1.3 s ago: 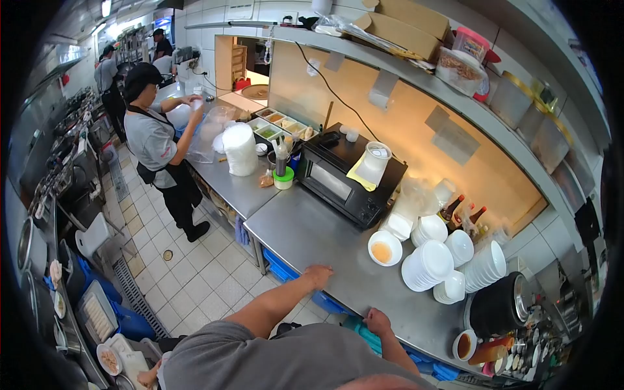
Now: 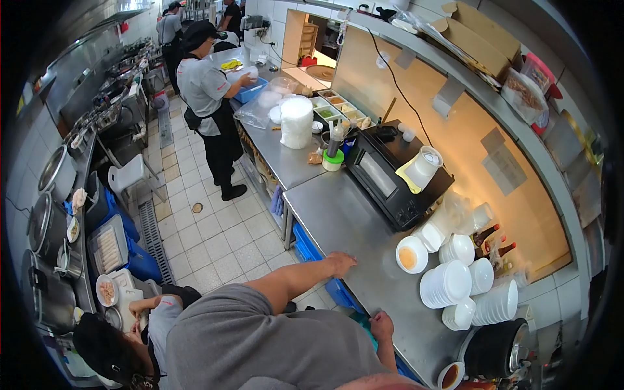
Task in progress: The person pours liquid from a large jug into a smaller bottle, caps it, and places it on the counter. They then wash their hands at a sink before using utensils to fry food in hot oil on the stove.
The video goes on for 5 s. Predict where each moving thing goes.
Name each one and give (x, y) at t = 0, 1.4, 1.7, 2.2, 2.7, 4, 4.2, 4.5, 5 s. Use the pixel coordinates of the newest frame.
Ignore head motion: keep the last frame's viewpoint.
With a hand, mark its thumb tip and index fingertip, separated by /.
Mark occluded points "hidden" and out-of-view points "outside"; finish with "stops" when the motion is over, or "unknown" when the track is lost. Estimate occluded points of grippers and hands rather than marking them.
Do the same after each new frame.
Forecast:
translucent squeeze bottle cap: hidden hidden (519, 374) (519, 374) (519, 374) (519, 374) (519, 374) (523, 378) (530, 385)
left hand: (338, 270)/(355, 262) (310, 328)/(309, 321) (330, 333)/(328, 330) (427, 375)/(422, 371) (518, 369)/(523, 363) (527, 367)/(522, 361) (521, 365)/(513, 364) (428, 383)/(418, 387) outside
right hand: (370, 318)/(376, 318) (369, 388)/(367, 389) outside outside outside outside outside (518, 374)/(522, 374) (515, 349)/(521, 346)

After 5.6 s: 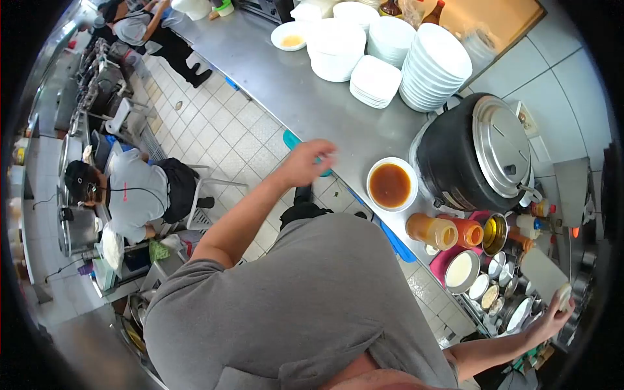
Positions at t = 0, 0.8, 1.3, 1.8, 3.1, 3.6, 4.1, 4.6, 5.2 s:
small translucent squeeze bottle: (543, 274) (286, 101) (310, 106) (311, 125) (313, 124) (326, 119) (326, 119) hidden hidden
translucent squeeze bottle cap: (564, 296) (287, 81) (304, 89) hidden hidden hidden (333, 94) hidden hidden
left hand: (336, 159)/(336, 149) (269, 121)/(268, 85) (303, 119)/(311, 90) (320, 134)/(327, 112) (325, 130)/(334, 115) (308, 128)/(311, 96) (206, 163)/(200, 157) (166, 106)/(170, 107) (127, 76)/(127, 74)
right hand: (561, 292)/(566, 291) (272, 92)/(280, 78) (291, 95)/(304, 84) (300, 118)/(309, 108) (322, 114)/(315, 106) (396, 127)/(399, 121) (373, 27)/(384, 29) (155, 55)/(155, 52) (105, 86)/(104, 87)

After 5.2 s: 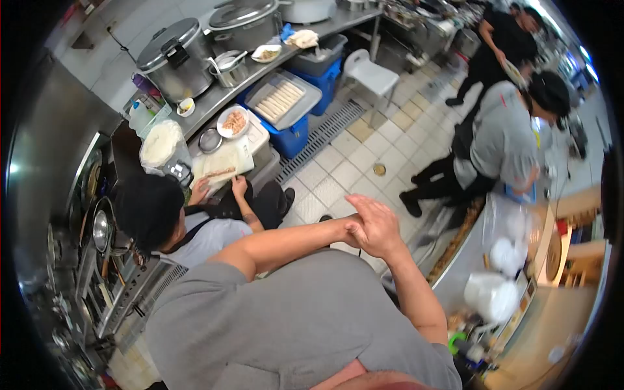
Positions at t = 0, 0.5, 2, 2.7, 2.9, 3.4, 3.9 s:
left hand: (376, 240)/(384, 233) (344, 52)/(345, 48) unknown
right hand: (347, 220)/(354, 194) (398, 171)/(401, 167) (399, 96)/(400, 98) (395, 73)/(397, 76) (387, 58)/(389, 61) (379, 44)/(380, 48) (376, 42)/(377, 45)

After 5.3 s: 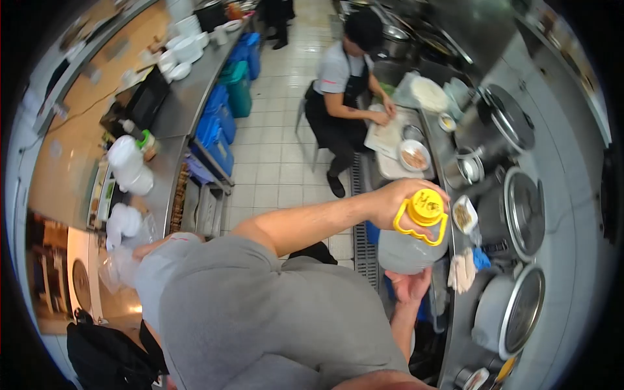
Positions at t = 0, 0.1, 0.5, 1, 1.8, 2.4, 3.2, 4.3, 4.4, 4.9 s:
large clear plastic jug with yellow handle: (411, 242) (374, 219) (257, 121) (213, 81) (195, 55) (199, 49) (201, 48) (202, 38) (202, 40) (202, 48)
yellow jug cap: (426, 205) (374, 176) (255, 107) (215, 78) (187, 51) (192, 31) (216, 40) stops
left hand: (425, 239)/(443, 208) (379, 201)/(387, 172) (254, 107)/(250, 95) (223, 65)/(214, 63) (192, 42)/(187, 43) (197, 38)/(189, 40) (194, 37)/(190, 39) (202, 29)/(198, 28) (200, 31)/(198, 30) (198, 39)/(193, 41)
right hand: (432, 258)/(414, 241) (401, 225)/(380, 215) (290, 132)/(285, 146) (284, 70)/(286, 73) (185, 43)/(186, 41) (194, 24)/(190, 23) (225, 28)/(217, 29) (217, 31)/(214, 29) stops

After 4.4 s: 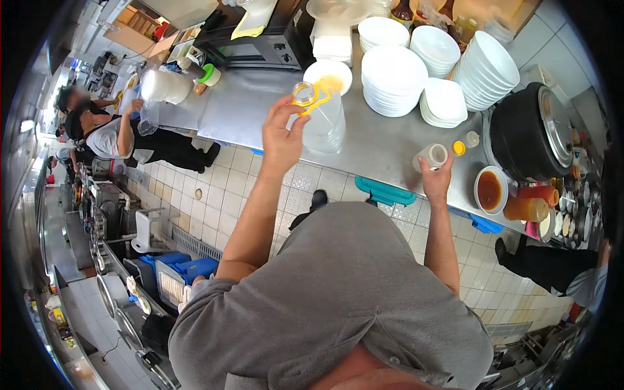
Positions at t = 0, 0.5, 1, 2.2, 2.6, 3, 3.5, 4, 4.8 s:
small translucent squeeze bottle: (430, 158) (431, 158) (423, 172) (423, 194) (421, 202) (417, 206) stops
large clear plastic jug with yellow handle: (323, 122) (320, 123) (325, 120) (389, 148) (392, 152) (392, 156) stops
left hand: (307, 115)/(304, 106) (293, 114)/(282, 103) (334, 104)/(326, 87) (415, 182)/(425, 165) (415, 189)/(428, 176) (416, 190)/(425, 180) (417, 194)/(424, 184) stops
right hand: (422, 156)/(443, 146) (422, 158)/(443, 147) (414, 171)/(434, 160) (423, 203)/(440, 188) (422, 210)/(437, 197) (418, 212)/(433, 200) (416, 214)/(431, 201) stops

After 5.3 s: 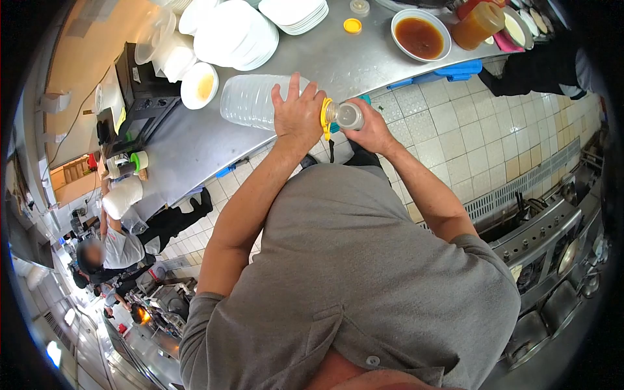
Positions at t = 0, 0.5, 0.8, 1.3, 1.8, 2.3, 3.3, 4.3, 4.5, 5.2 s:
small translucent squeeze bottle: (350, 116) (350, 117) (349, 117) (348, 118) (342, 113) (296, 77) (310, 39) (149, 139) stops
large clear plastic jug with yellow handle: (265, 103) (265, 104) (265, 104) (265, 104) (261, 103) (239, 98) (209, 110) (197, 127) (197, 137) (208, 132)
yellow jug cap: (353, 25) (353, 25) (353, 25) (353, 25) (353, 25) (353, 25) (353, 25) (168, 85) (152, 129) (155, 135)
left hand: (322, 107)/(322, 93) (323, 108)/(323, 93) (322, 108)/(322, 94) (322, 109)/(322, 95) (314, 105)/(314, 89) (259, 83)/(238, 71) (194, 101)/(180, 100) (187, 105)/(173, 105) (185, 110)/(170, 107) (192, 109)/(177, 104)
right hand: (344, 126)/(349, 101) (345, 126)/(348, 101) (345, 127)/(348, 102) (344, 127)/(347, 103) (337, 124)/(342, 98) (304, 89)/(309, 57) (328, 47)/(328, 15) (180, 86)/(170, 71) (160, 124)/(143, 125) (157, 137)/(149, 114)

